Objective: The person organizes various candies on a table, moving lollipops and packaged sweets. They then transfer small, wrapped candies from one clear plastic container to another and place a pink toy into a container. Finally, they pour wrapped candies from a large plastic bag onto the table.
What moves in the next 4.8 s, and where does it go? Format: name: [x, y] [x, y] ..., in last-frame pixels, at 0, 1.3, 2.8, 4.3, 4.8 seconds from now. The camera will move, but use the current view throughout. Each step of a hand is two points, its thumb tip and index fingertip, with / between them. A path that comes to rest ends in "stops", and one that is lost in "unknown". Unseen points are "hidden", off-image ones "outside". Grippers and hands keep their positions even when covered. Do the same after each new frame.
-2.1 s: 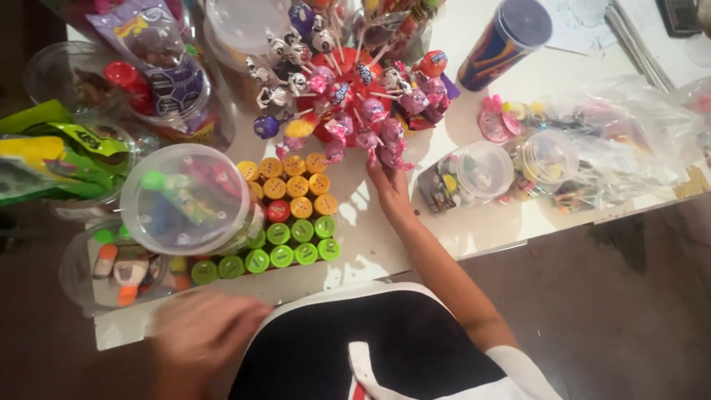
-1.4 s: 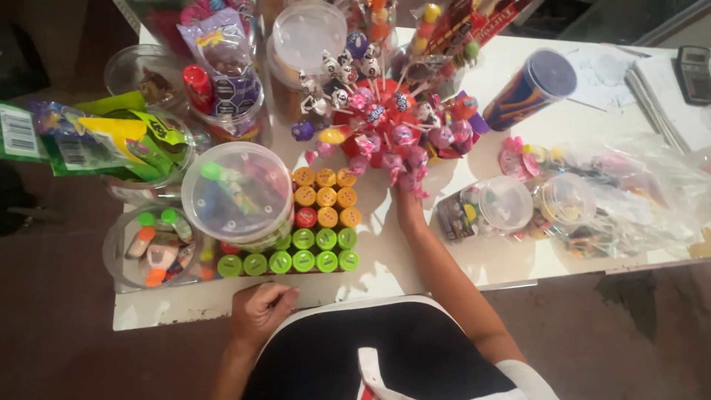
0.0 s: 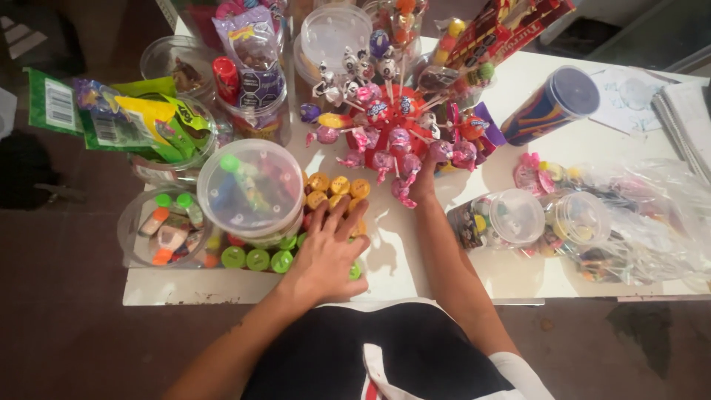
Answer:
red dome stand with lollipops: [389, 127] [346, 140] [339, 140] stops
colorful box of candy packets: [469, 138] [469, 138] [453, 144] [408, 189] [403, 190]
left hand: [360, 274]/[360, 243] [355, 293]/[353, 260] [361, 285]/[362, 255] [372, 293]/[363, 259] [373, 289]/[363, 259]
right hand: [439, 126]/[398, 122] [377, 150]/[368, 146] [425, 164]/[426, 159] [375, 240]/[454, 211] [384, 219]/[448, 168]

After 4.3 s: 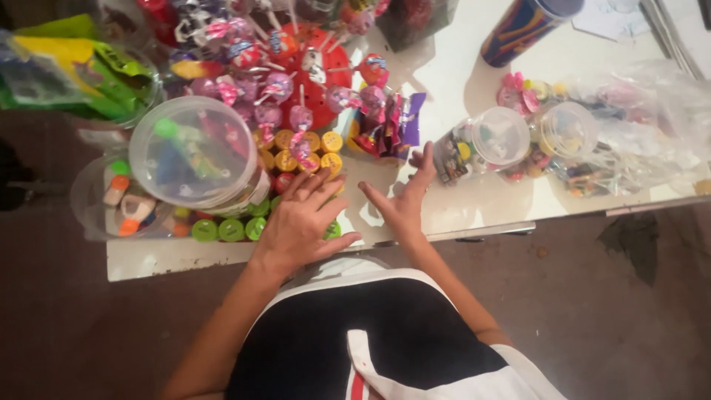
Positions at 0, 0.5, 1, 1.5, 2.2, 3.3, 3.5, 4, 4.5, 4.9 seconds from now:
colorful box of candy packets: [387, 126] [382, 128] [391, 152] [402, 172] [263, 144] [153, 142] stops
clear container of red wafer packs: [417, 20] [417, 20] [417, 20] [417, 20] [417, 20] [417, 20] [417, 20] [417, 20] outside outside
left hand: [362, 236]/[348, 203] [362, 232]/[348, 203] [367, 219]/[350, 188] [363, 233]/[344, 194] [240, 271]/[101, 191] [287, 243]/[236, 247] [314, 248]/[278, 240] [334, 232]/[315, 234] stops
right hand: [360, 185]/[437, 142] [367, 162]/[428, 97] [383, 203]/[440, 131] [397, 211]/[461, 142] [301, 235]/[249, 97] [315, 255]/[298, 219] [323, 246]/[310, 221] [379, 39]/[430, 8] outside [386, 12]/[449, 1]

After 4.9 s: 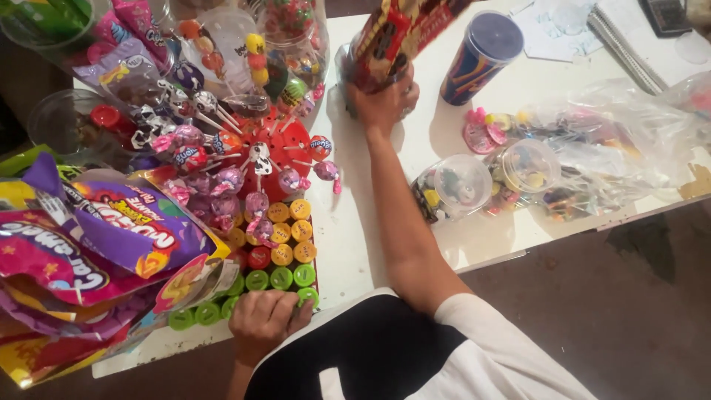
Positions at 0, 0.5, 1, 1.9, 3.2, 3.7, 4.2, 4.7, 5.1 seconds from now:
clear container of red wafer packs: [375, 61] [361, 95] [349, 114] [336, 118] [321, 126] stops
clear jar of cartoon-face ball candies: [520, 174] [520, 174] [520, 174] [520, 174] [520, 174] [520, 174] [520, 174] [525, 145] [540, 179]
clear round jar lid: [531, 167] [531, 167] [531, 167] [531, 167] [531, 167] [531, 167] [531, 167] [535, 136] [549, 173]
left hand: [313, 297]/[295, 299] [312, 296]/[295, 297] [314, 296]/[297, 298] [315, 297]/[296, 299] [427, 322]/[424, 319] [400, 333]/[403, 322] [416, 305]/[410, 305] [495, 223]/[433, 187] [479, 226]/[436, 185]
right hand: [343, 76]/[401, 58] [331, 133]/[385, 99] [320, 148]/[374, 118] [321, 159]/[362, 109] [496, 245]/[501, 239] [490, 234]/[493, 232] [521, 215]/[583, 182] [520, 183]/[556, 115] [547, 215]/[562, 142]

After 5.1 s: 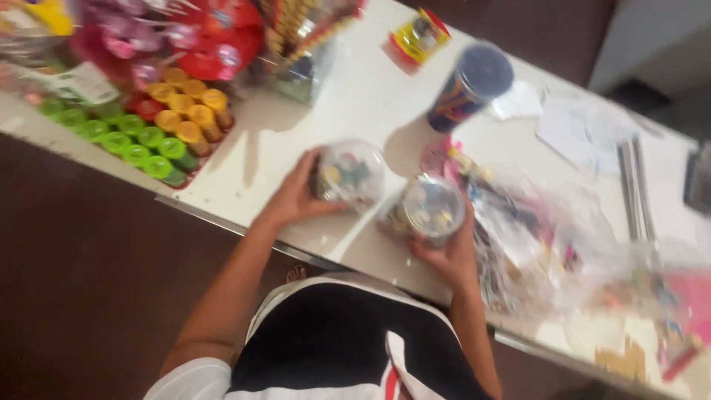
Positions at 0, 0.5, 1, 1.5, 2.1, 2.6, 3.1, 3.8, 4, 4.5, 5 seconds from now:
clear jar of white and colored ball candies: [349, 178] [338, 183] [274, 118] [298, 135] [342, 147] stops
clear jar of cartoon-face ball candies: [428, 210] [427, 214] [425, 212] [430, 201] [424, 184] [419, 191] [404, 203] [406, 199] [407, 200] [408, 209] [410, 208]
clear round jar lid: [433, 206] [437, 209] [434, 206] [435, 195] [438, 178] [434, 183] [498, 208] [506, 189] [517, 176] hidden hidden
frosted round jar lid: [353, 171] [341, 175] [267, 96] [293, 116] [345, 134] stops
large clear plastic bag of candies: [533, 244] [533, 244] [533, 244] [533, 244] [533, 244] [533, 244] [533, 244] [552, 226] [558, 224] [558, 214] [558, 214]
left hand: [345, 212]/[330, 149] [340, 216]/[307, 163] [290, 145]/[232, 105] [307, 167]/[261, 118] [399, 242]/[380, 185] [423, 236]/[405, 161] [410, 240]/[402, 157] [403, 237]/[397, 166] [402, 238]/[395, 166] [398, 246]/[393, 168] [398, 244]/[394, 167]
right hand: [408, 243]/[462, 185] [405, 242]/[470, 193] [406, 237]/[466, 191] [405, 232]/[469, 191] [396, 193]/[440, 139] [408, 196]/[419, 158] [451, 211]/[473, 181] [485, 185]/[494, 163] [499, 177]/[514, 154] [423, 236]/[437, 214] [460, 171]/[467, 147]

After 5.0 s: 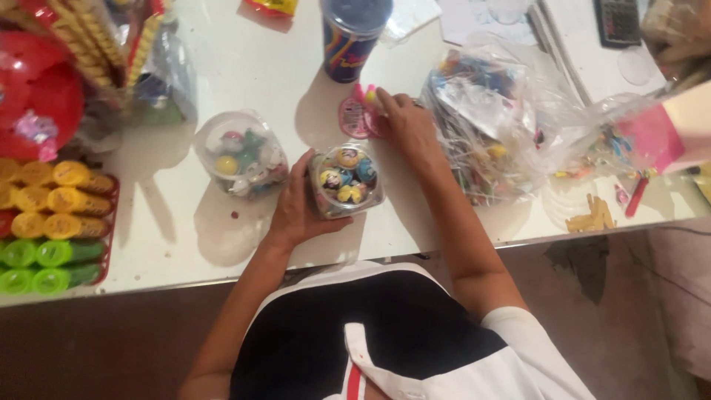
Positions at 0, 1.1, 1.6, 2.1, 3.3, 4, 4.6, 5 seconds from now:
clear jar of white and colored ball candies: [242, 156] [242, 156] [247, 153] [268, 121] [307, 118] [310, 116] [318, 117] [319, 116]
frosted round jar lid: [232, 144] [232, 144] [232, 144] [265, 101] [315, 92] [316, 94] [389, 122] [375, 113]
left hand: [350, 223]/[308, 149] [329, 222]/[294, 188] [272, 183]/[207, 131] [308, 147]/[219, 105] [330, 145]/[284, 84] [328, 148]/[284, 84] [327, 154]/[282, 85] [327, 154]/[282, 85]
right hand: [381, 116]/[376, 89] [328, 181]/[326, 170] [246, 194]/[211, 109] [231, 131]/[279, 71] [307, 143]/[289, 82] [311, 134]/[284, 84] [371, 134]/[366, 110] [327, 194]/[325, 177]

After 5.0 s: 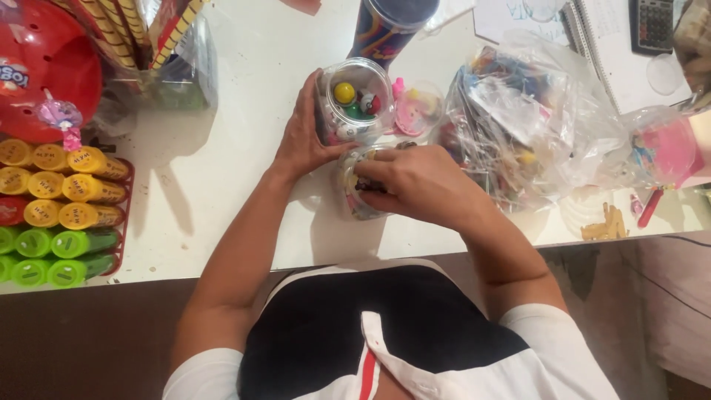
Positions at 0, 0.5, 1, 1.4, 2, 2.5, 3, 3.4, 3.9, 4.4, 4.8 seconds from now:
yellow cartoon-face ball candy: [367, 184] [371, 189] [376, 194] [380, 187] [350, 106] [350, 105] stops
right hand: [365, 193]/[363, 174] [378, 207]/[367, 189] [381, 208]/[376, 183] [387, 204]/[382, 180] [406, 170]/[402, 100] [377, 229]/[400, 141] [388, 193]/[376, 180] [377, 198]/[357, 195] [370, 199]/[354, 194] [373, 225]/[358, 198] [373, 226]/[365, 204]

